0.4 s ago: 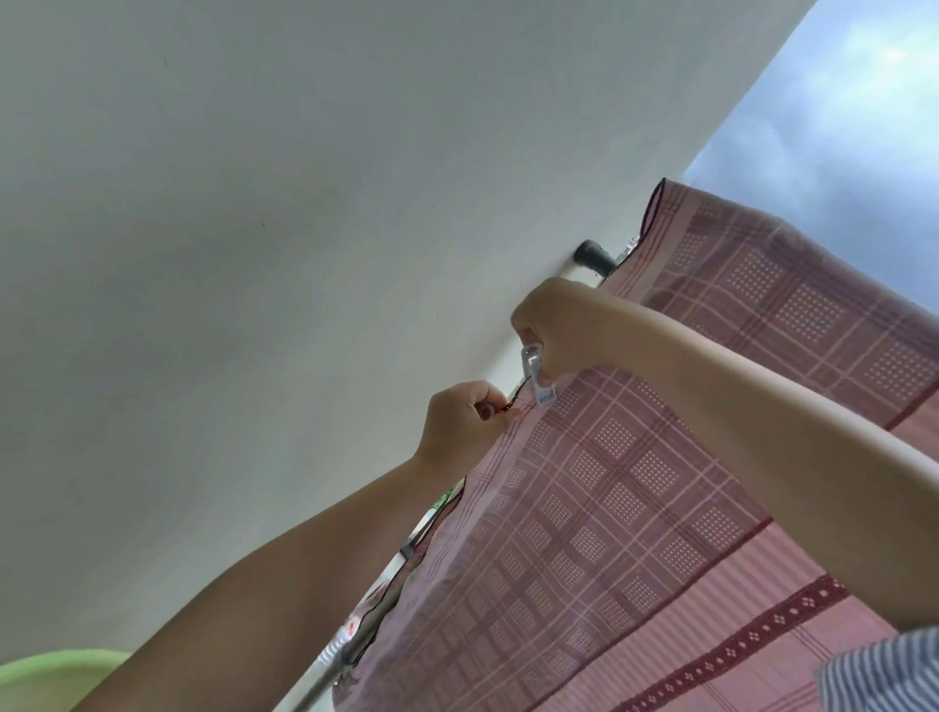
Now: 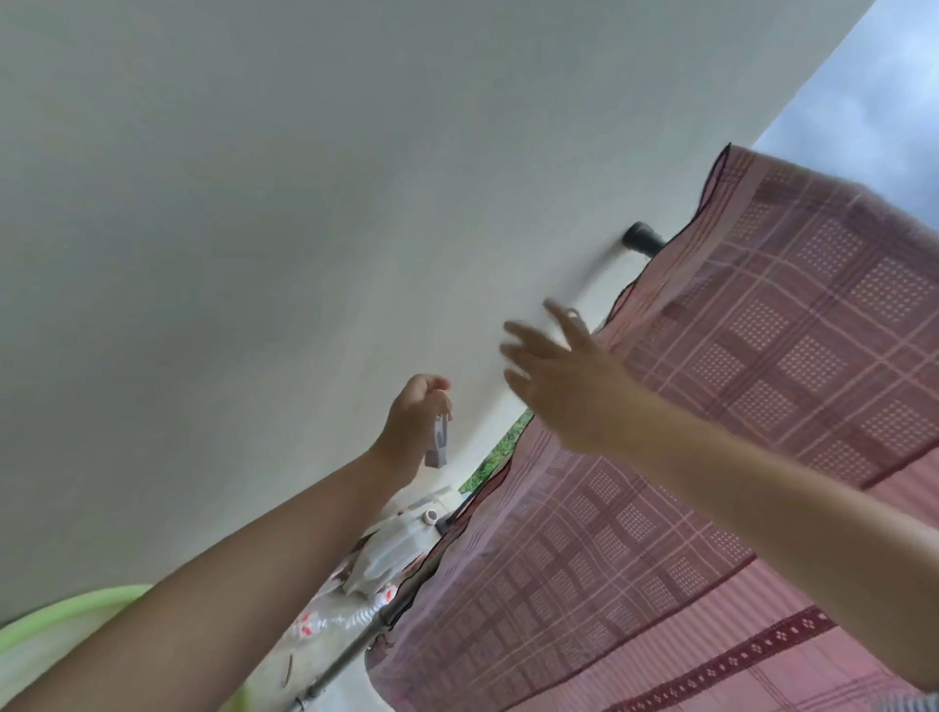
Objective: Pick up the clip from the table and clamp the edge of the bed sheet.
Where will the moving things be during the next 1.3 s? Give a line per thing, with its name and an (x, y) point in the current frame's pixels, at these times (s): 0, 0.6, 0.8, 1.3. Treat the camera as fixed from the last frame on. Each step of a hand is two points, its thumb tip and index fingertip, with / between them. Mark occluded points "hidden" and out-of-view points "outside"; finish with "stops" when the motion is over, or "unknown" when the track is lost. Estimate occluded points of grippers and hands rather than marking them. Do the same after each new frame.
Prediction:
gray plastic clip: (437, 437) (397, 520) (399, 516) (425, 525)
left hand: (453, 397)/(455, 389) (385, 504)/(377, 485) (384, 511)/(376, 499) (406, 530)/(397, 517)
right hand: (550, 395)/(499, 363) (487, 494)/(486, 498) (482, 488)/(478, 495) (460, 497)/(469, 506)

